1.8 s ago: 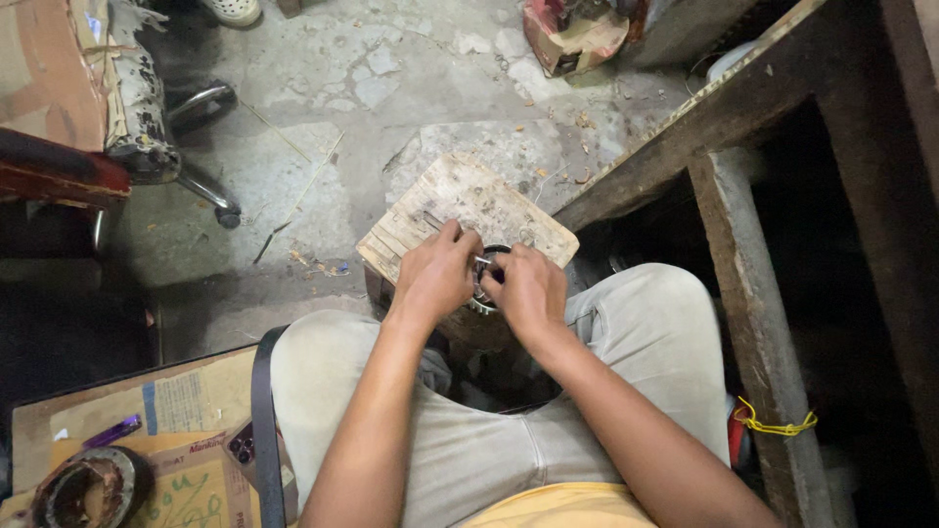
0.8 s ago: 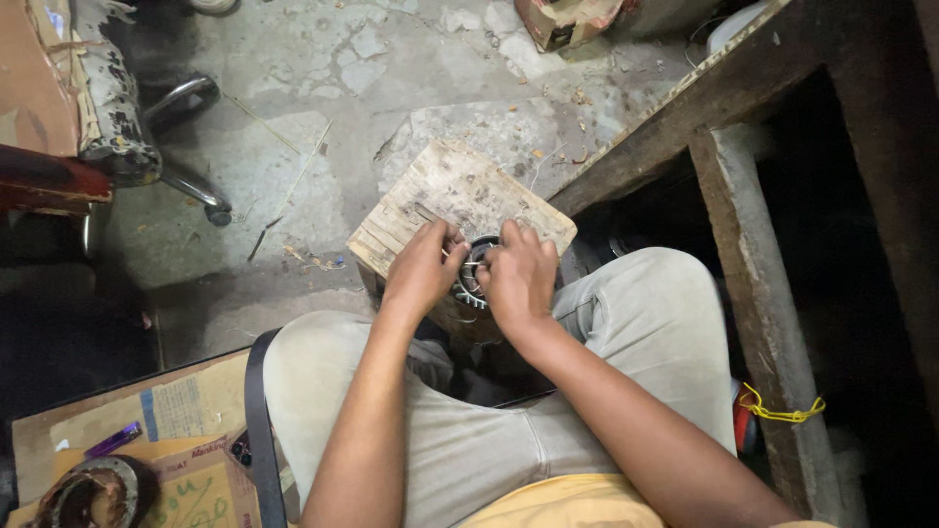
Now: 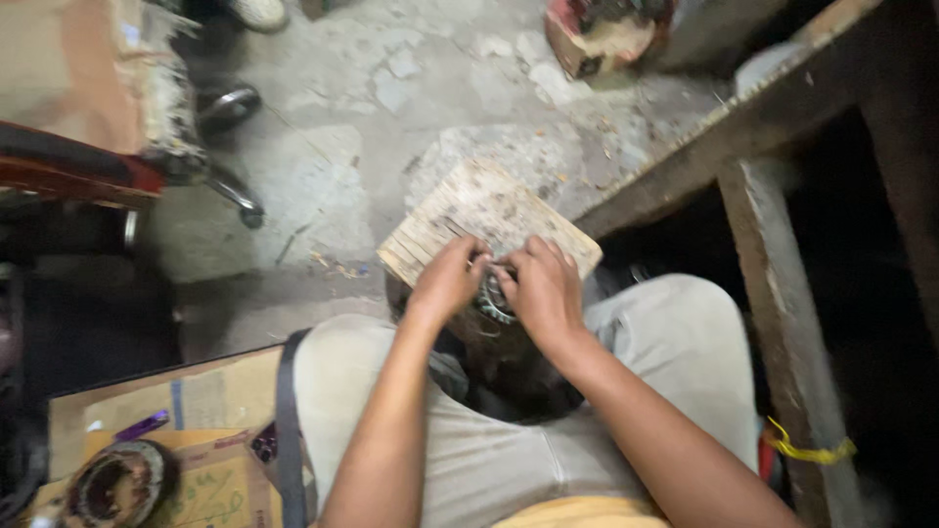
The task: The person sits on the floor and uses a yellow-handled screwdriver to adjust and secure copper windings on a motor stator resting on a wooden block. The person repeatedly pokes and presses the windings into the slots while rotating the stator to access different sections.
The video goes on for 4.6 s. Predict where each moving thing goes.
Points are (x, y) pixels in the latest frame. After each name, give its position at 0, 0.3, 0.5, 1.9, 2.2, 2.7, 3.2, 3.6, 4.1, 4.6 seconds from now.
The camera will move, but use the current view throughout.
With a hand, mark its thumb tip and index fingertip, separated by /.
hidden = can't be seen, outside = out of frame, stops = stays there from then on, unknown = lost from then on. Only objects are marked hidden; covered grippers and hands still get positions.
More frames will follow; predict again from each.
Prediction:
yellow-handled screwdriver: (500, 265) (491, 265) (498, 271) (506, 284) (503, 287) (543, 274) (533, 277) (530, 278) (523, 284) (514, 278)
left hand: (485, 260)/(480, 253) (486, 259)/(480, 253) (488, 258)/(481, 252) (482, 271)/(487, 263) (487, 274)/(485, 265) (486, 287)/(483, 271) (476, 277)/(473, 265) stops
right hand: (497, 273)/(502, 265) (493, 271)/(502, 262) (493, 279)/(503, 264) (505, 285)/(512, 282) (501, 289)/(509, 285) (528, 275)/(536, 251) (537, 283)/(526, 269) (524, 285)/(522, 272) stops

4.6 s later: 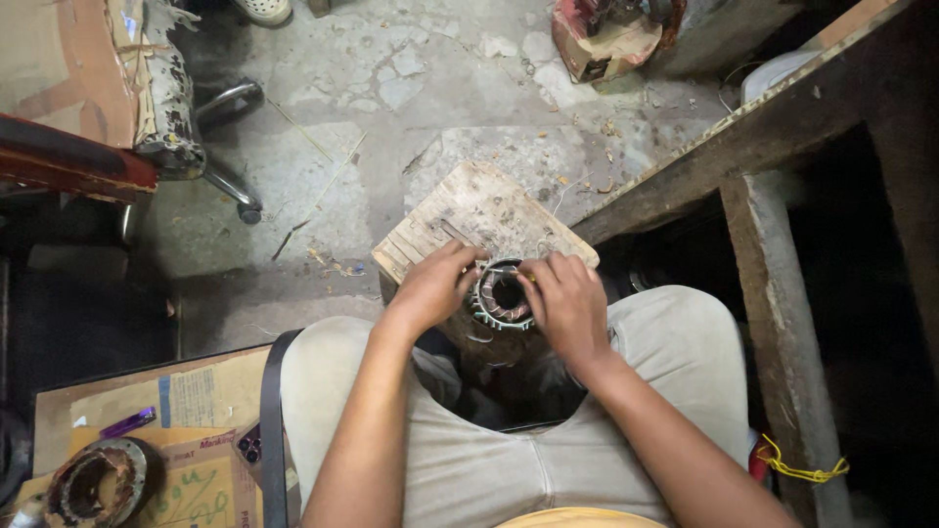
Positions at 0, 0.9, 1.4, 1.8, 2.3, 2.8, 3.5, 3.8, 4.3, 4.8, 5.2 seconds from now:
yellow-handled screwdriver: (515, 271) (512, 263) (538, 281) (535, 281) (513, 284) (511, 285) (515, 297) (513, 298) (505, 304) stops
left hand: (477, 272)/(485, 254) (480, 274)/(485, 256) (474, 266)/(477, 249) (479, 278)/(485, 265) (495, 268)/(496, 265) (490, 277)/(499, 267) (488, 280)/(490, 270) (489, 281)/(491, 269) (487, 280)/(489, 273) (491, 282)/(492, 272) (491, 280)/(484, 277)
right hand: (520, 279)/(524, 271) (526, 277)/(519, 259) (540, 287)/(542, 278) (532, 283)/(541, 279) (523, 290)/(525, 291) (513, 286)/(521, 289) (509, 298)/(519, 292) (524, 298)/(513, 287) (516, 304)/(505, 289) (514, 303)/(509, 295) (519, 302)/(514, 294)

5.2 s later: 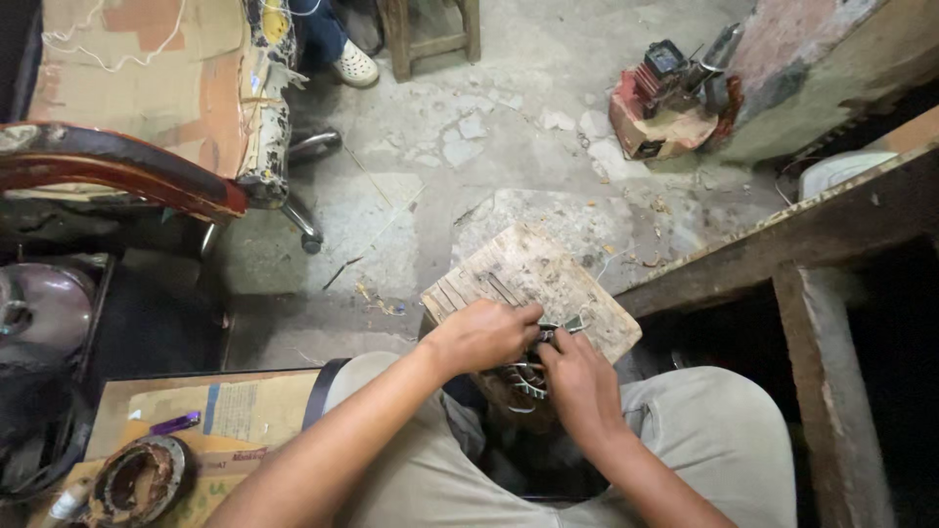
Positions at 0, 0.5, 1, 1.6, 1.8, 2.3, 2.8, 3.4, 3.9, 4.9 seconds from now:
yellow-handled screwdriver: (537, 365) (539, 367) (547, 368) (539, 365) (543, 361) (532, 356) (536, 348) (547, 356) (537, 353) (563, 329)
left hand: (526, 340)/(520, 336) (526, 339)/(523, 338) (533, 341)/(525, 337) (529, 341)/(521, 338) (534, 341)/(538, 336) (516, 328)/(520, 326) (508, 329)/(510, 324) (500, 385)/(486, 352) (465, 367)/(478, 351) (441, 358)/(465, 339)
right hand: (551, 365)/(546, 356) (557, 365)/(545, 355) (552, 363)/(548, 353) (546, 370)/(553, 354) (550, 365)/(562, 347) (536, 361)/(540, 346) (540, 352)/(546, 346) (548, 363)/(553, 356) (536, 358)/(546, 352) (562, 328)/(559, 316)

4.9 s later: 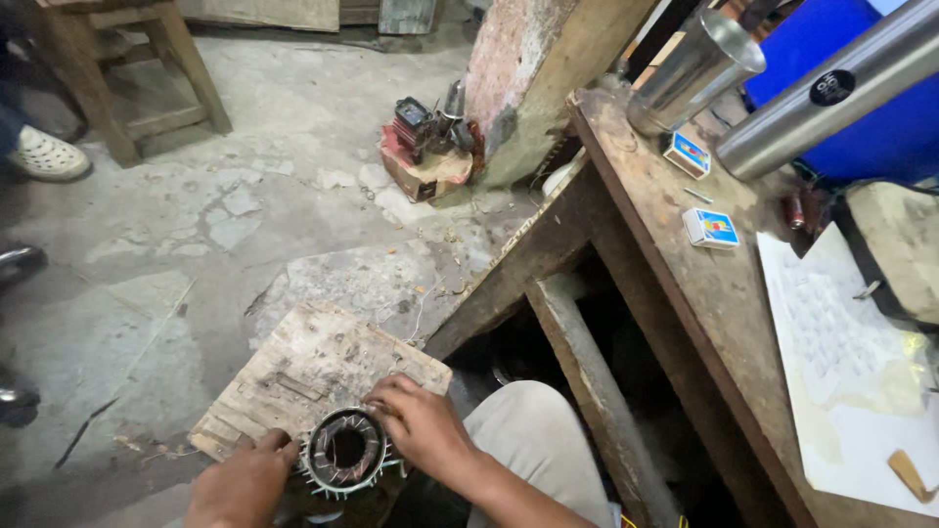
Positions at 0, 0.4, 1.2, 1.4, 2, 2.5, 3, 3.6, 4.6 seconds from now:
yellow-handled screwdriver: (377, 409) (393, 412) (387, 417) (390, 412) (393, 410) (400, 401) (386, 403) (352, 415) (354, 426)
left hand: (267, 485)/(294, 448) (265, 471)/(304, 442) (266, 461)/(297, 425) (266, 461)/(304, 421) (264, 426)/(286, 401) (317, 429)/(321, 410) (329, 416)/(321, 410) (329, 413)/(321, 410) (316, 416)/(313, 402)
right hand: (375, 410)/(371, 397) (372, 415)/(392, 416) (365, 420)/(394, 420) (370, 415)/(395, 414) (369, 414)/(398, 413) (379, 404)/(392, 383) (376, 408)/(368, 392) (352, 425)/(354, 406) (373, 446)/(364, 419)

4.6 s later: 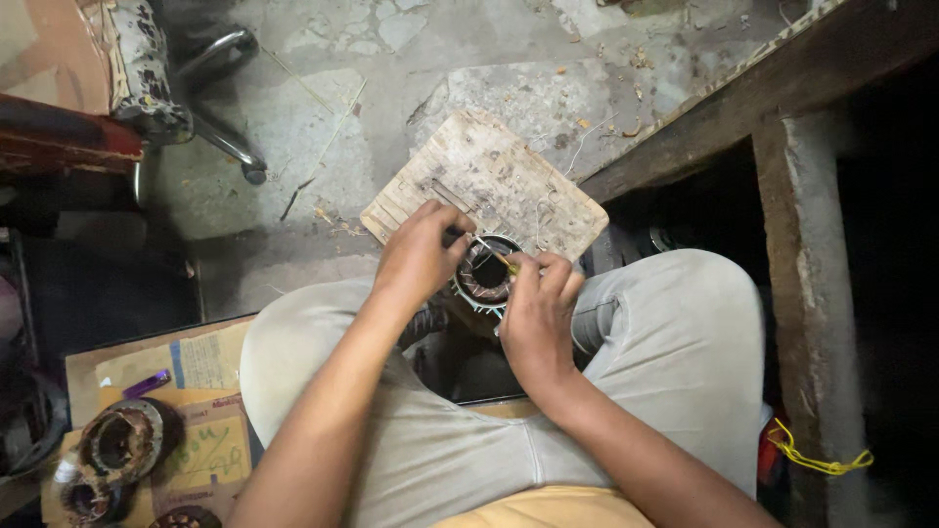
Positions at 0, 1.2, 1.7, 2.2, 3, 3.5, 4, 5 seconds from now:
yellow-handled screwdriver: (503, 260) (498, 249) (491, 251) (492, 251) (523, 265) (527, 263) (501, 280) (533, 266)
left hand: (466, 241)/(465, 227) (466, 254)/(472, 232) (467, 258)/(476, 237) (468, 253)/(476, 236) (467, 258)/(470, 238) (469, 254)/(466, 252) (478, 280)/(473, 238) (472, 260)/(472, 234)
right hand: (519, 285)/(514, 256) (494, 255)/(519, 255) (488, 259)/(514, 264) (485, 259)/(508, 251) (508, 270)/(522, 252) (514, 269)/(524, 253) (495, 288)/(501, 274) (524, 272)/(533, 260)

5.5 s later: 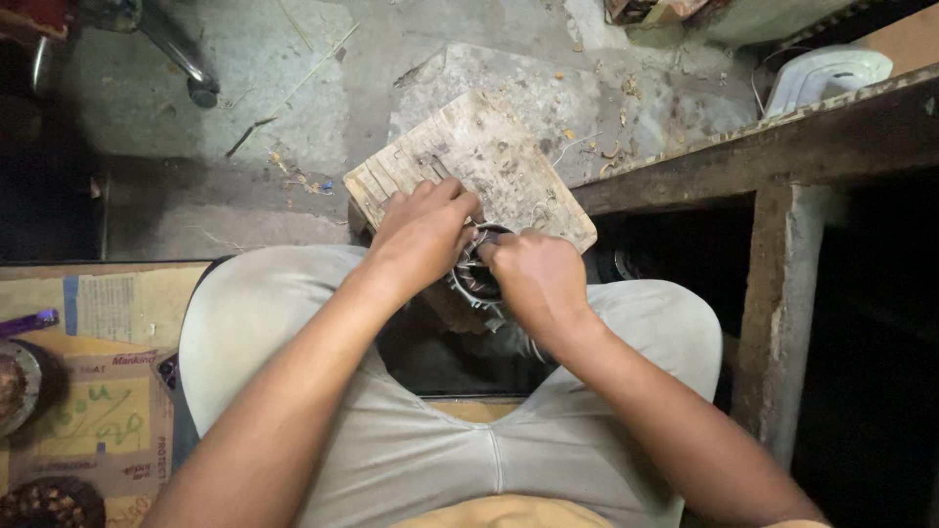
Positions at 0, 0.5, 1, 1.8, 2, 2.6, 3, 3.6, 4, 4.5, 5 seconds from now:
yellow-handled screwdriver: (493, 239) (508, 247) (499, 266) (493, 260) (490, 260) (496, 261) (486, 271) (496, 277) (492, 286) stops
left hand: (470, 235)/(471, 213) (468, 232)/(480, 212) (473, 235)/(479, 210) (473, 263)/(479, 245) (473, 260)/(471, 250) (476, 260)/(471, 249) (472, 265)/(474, 249) (476, 257)/(472, 247) stops
right hand: (502, 263)/(493, 261) (507, 264)/(509, 244) (502, 277)/(500, 266) (493, 259)/(504, 248) (490, 256)/(503, 248) (496, 268)/(502, 250) (488, 268)/(498, 259) (505, 285)/(493, 256) (506, 281)/(488, 260) (510, 281)/(497, 258) (498, 291)/(496, 249)

